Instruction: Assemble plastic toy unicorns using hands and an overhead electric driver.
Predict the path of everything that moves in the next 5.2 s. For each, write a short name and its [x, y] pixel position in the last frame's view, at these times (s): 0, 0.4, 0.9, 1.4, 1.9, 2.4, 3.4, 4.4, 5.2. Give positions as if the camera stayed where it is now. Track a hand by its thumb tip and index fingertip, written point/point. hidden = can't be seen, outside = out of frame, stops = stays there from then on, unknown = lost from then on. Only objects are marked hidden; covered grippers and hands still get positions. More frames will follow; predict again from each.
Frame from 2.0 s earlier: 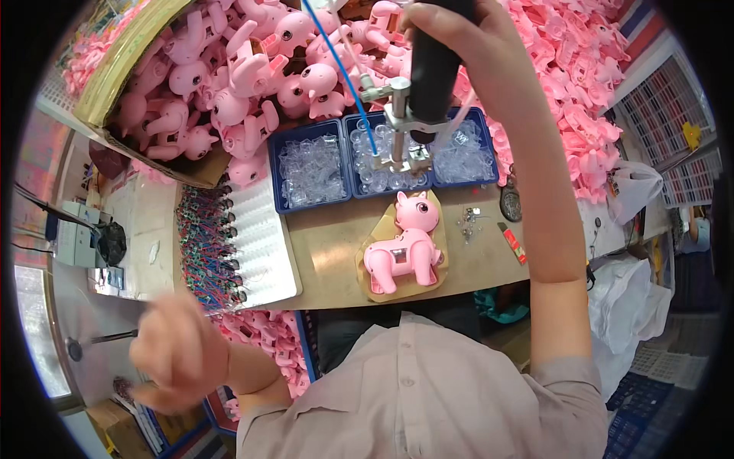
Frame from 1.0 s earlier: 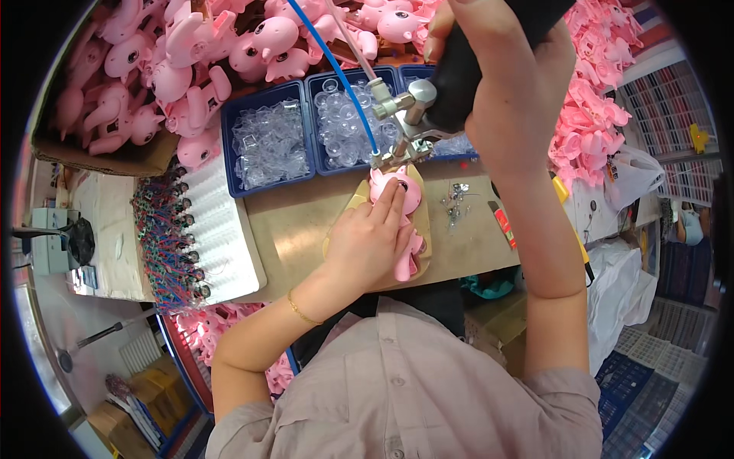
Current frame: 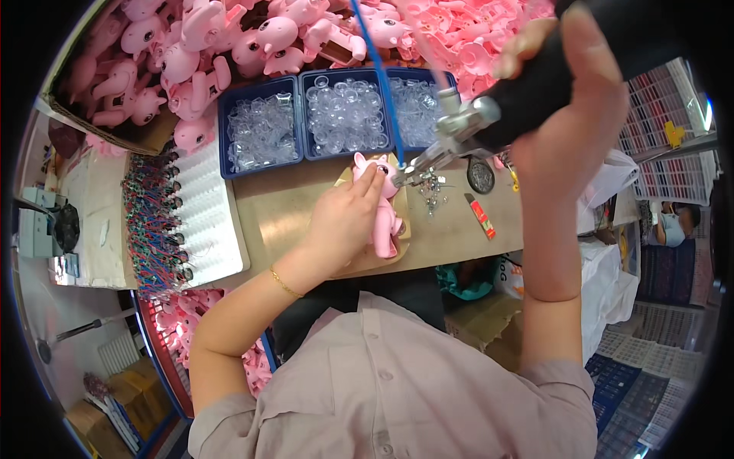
black electric screwdriver: [556, 75] [528, 87] [591, 171] [544, 156] [533, 53] [449, 81] [326, 103] [324, 146] [380, 46]
left hand: [367, 210]/[377, 174] [369, 212]/[372, 187] [370, 203]/[378, 172] [371, 201]/[382, 173] [293, 129]/[299, 121] [269, 121]/[266, 116] [344, 290]/[354, 250] [347, 293]/[348, 249] [367, 238]/[367, 214]
right hand: outside [505, 53]/[490, 54] [675, 118]/[612, 48] [518, 144]/[498, 89] outside [444, 40]/[415, 20] [313, 32]/[288, 27] [281, 122]/[269, 50] [435, 129]/[431, 114]

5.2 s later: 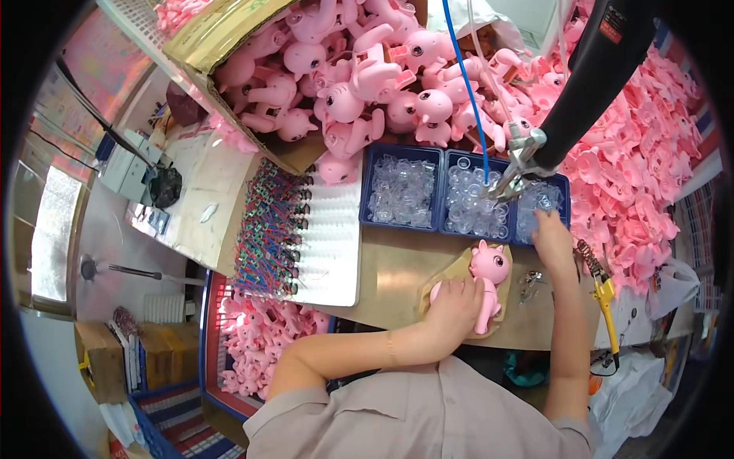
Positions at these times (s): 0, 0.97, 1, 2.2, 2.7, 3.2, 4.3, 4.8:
black electric screwdriver: [583, 98] [583, 98] [583, 98] [583, 98] [583, 98] [577, 73] hidden [598, 168]
pink toy unicorn: [477, 289] [432, 304] [432, 303] [417, 322] [401, 332] hidden hidden hidden
left hand: [465, 310]/[471, 291] [424, 340]/[433, 314] [424, 339]/[433, 313] [430, 345]/[427, 312] [386, 353]/[382, 330] [296, 338]/[294, 328] [461, 311]/[453, 274] [468, 308]/[480, 285]
right hand: [540, 228]/[541, 213] [447, 339]/[445, 330] [445, 335]/[444, 326] [481, 297]/[468, 274] [469, 292]/[446, 292] [573, 94]/[567, 67] unknown

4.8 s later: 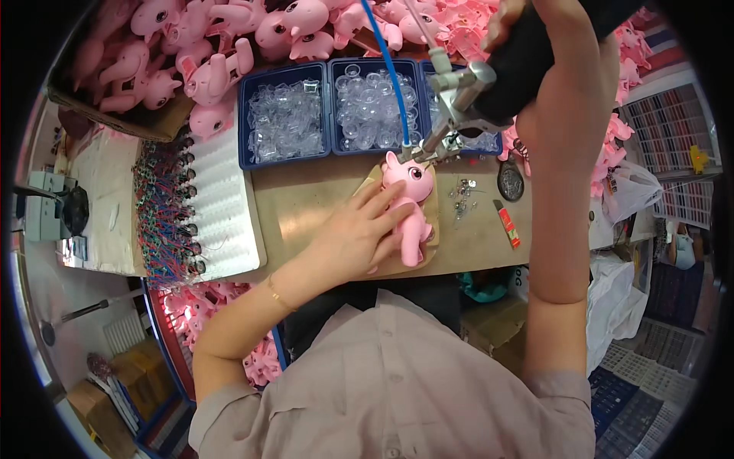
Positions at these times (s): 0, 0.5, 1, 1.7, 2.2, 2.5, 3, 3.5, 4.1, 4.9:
black electric screwdriver: [533, 57] [515, 61] [553, 57] [559, 94] [607, 164] [588, 162] [568, 54] [537, 74] [536, 51] [512, 54]
left hand: [393, 238]/[401, 207] [414, 217]/[417, 186] [410, 218]/[412, 186] [398, 215]/[405, 190] [396, 209]/[407, 184] [398, 211]/[412, 183] [293, 120]/[296, 117] [293, 105]/[293, 107] [336, 264]/[337, 239] [373, 297]/[371, 294]
right hand: outside outside outside [545, 86]/[532, 75] [643, 186]/[602, 167] [556, 184]/[569, 122] unknown

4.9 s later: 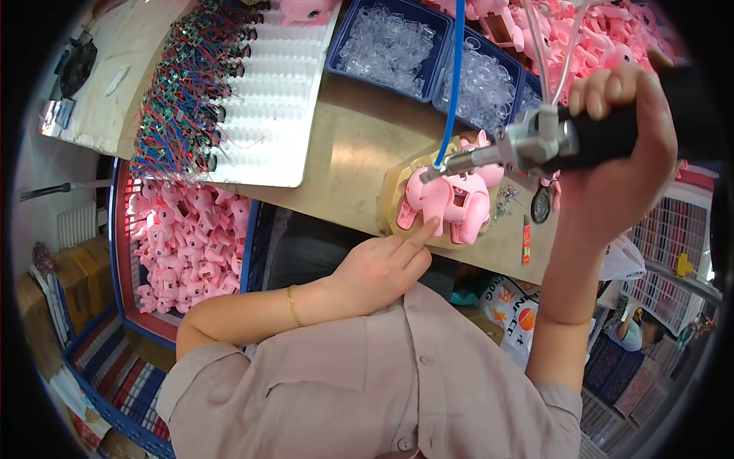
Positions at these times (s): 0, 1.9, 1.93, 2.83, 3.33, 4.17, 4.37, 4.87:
black electric screwdriver: [631, 124] hidden hidden [638, 72] stops
pink toy unicorn: [452, 193] [452, 193] [452, 193] [452, 193] [452, 193] [423, 228] [412, 190] [411, 166]
small clear plastic piece: hidden hidden hidden hidden hidden [538, 132] [523, 145] [441, 213]
left hand: [408, 262]/[410, 258] [441, 211]/[460, 156] [440, 211]/[457, 158] [429, 213]/[447, 184] [423, 212]/[445, 182] [413, 249]/[438, 230] [409, 211]/[414, 185] [430, 229]/[416, 172]
right hand: [662, 108]/[639, 111] [464, 202]/[463, 195] [461, 201]/[460, 194] [442, 219]/[446, 196] [445, 219]/[448, 202] [534, 127]/[539, 126] [551, 155]/[545, 157] [442, 223]/[466, 189]

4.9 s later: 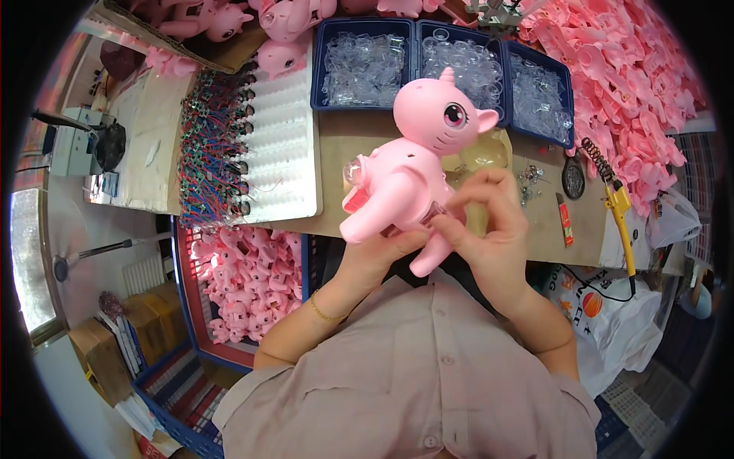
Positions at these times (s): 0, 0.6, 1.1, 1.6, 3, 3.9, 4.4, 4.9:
black electric screwdriver: outside outside outside hidden hidden hidden [616, 7] [627, 53]
pink toy unicorn: [413, 174] [396, 220] [274, 286] hidden hidden hidden hidden hidden
pink toy unicorn: hidden hidden hidden hidden [299, 59] [475, 183] [468, 186] [468, 186]
left hand: [427, 232]/[413, 180] [409, 254]/[390, 205] [271, 317]/[260, 292] outside [240, 84]/[268, 50] [476, 212]/[491, 181] [489, 202]/[483, 155] [493, 207]/[487, 154]
right hand: [436, 224]/[454, 185] [527, 183]/[500, 141] [520, 164]/[506, 149] unknown

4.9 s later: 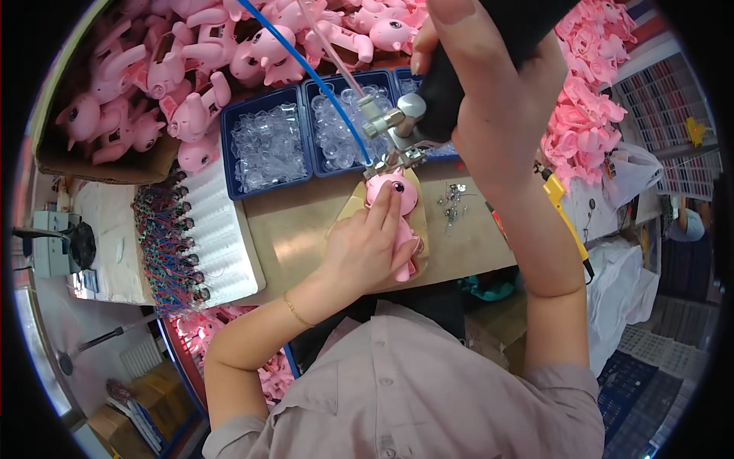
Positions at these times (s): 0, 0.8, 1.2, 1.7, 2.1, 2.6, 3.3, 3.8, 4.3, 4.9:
black electric screwdriver: [487, 48] [577, 95] [548, 105] [610, 182] [571, 182] [596, 67] [486, 47] [415, 68] [505, 35] [403, 226]
left hand: [411, 243]/[393, 196] [382, 232]/[389, 194] [385, 229]/[388, 197] [379, 223]/[385, 194] [381, 226]/[390, 193] [277, 137]/[279, 134] [279, 138]/[273, 131] [335, 292]/[333, 277] [365, 315]/[364, 313] [372, 315]/[367, 315]

